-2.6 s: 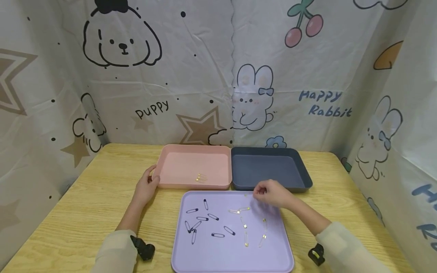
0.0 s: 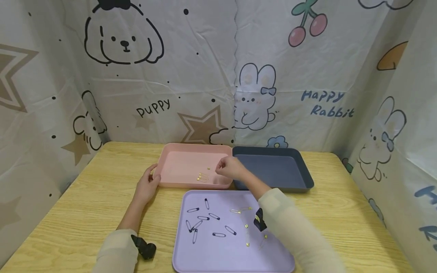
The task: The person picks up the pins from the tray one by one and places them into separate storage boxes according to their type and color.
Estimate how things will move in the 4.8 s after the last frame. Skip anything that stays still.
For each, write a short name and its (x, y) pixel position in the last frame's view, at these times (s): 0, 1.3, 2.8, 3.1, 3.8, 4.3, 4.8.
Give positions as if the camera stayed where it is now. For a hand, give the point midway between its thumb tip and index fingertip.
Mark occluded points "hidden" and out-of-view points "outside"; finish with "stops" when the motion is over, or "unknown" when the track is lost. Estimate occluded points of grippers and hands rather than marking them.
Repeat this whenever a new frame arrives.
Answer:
right hand: (218, 171) (211, 172) (210, 172) (210, 171) (217, 166) (230, 170) (243, 183)

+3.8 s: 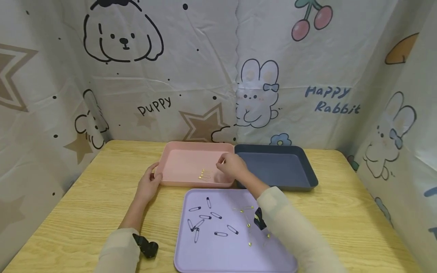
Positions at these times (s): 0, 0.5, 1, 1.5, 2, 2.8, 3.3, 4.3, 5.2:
gold safety pin: (266, 240) (266, 240) (266, 240) (266, 240) (266, 240) (264, 238) (265, 229) (252, 189) (241, 174)
right hand: (219, 164) (232, 168) (245, 182) (259, 203) (269, 226) (269, 235) (268, 226) (257, 192) (246, 176)

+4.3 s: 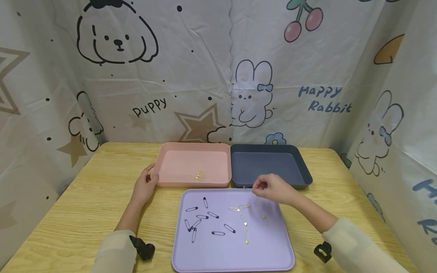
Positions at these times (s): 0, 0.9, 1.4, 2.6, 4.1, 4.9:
gold safety pin: (248, 188) (237, 174) (232, 167) (214, 164) hidden (184, 177)
right hand: (253, 191) (242, 176) (235, 168) (216, 163) (206, 167) (190, 175)

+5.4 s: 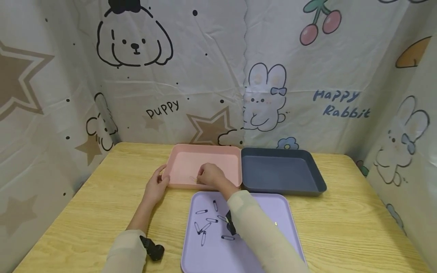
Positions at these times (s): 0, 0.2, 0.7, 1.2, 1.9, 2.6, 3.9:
right hand: (200, 177) (204, 175) (212, 173) (222, 174) (236, 179) (260, 192) (281, 227)

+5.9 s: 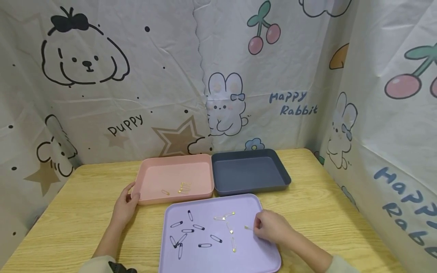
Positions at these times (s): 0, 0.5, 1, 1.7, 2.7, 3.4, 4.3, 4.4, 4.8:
gold safety pin: (249, 228) (233, 209) (206, 190) (179, 183) (172, 184) (172, 185) (173, 189) stops
right hand: (256, 227) (240, 209) (214, 193) (186, 186) (179, 187) (177, 190) (178, 184) (180, 183) (187, 180)

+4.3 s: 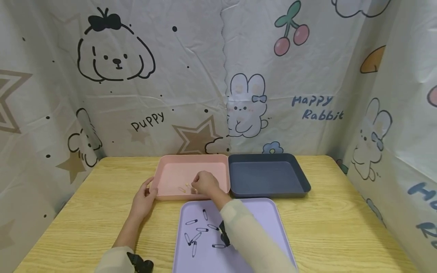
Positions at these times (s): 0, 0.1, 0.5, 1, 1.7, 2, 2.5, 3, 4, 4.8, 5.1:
gold safety pin: (246, 217) (246, 217) (246, 217) (246, 217) (246, 217) (246, 217) (246, 217) (246, 218) (242, 214) (237, 192) (233, 185)
right hand: (195, 183) (197, 182) (204, 179) (216, 179) (235, 189) (243, 198) (249, 210) (248, 212) (247, 213) (243, 194) (237, 186)

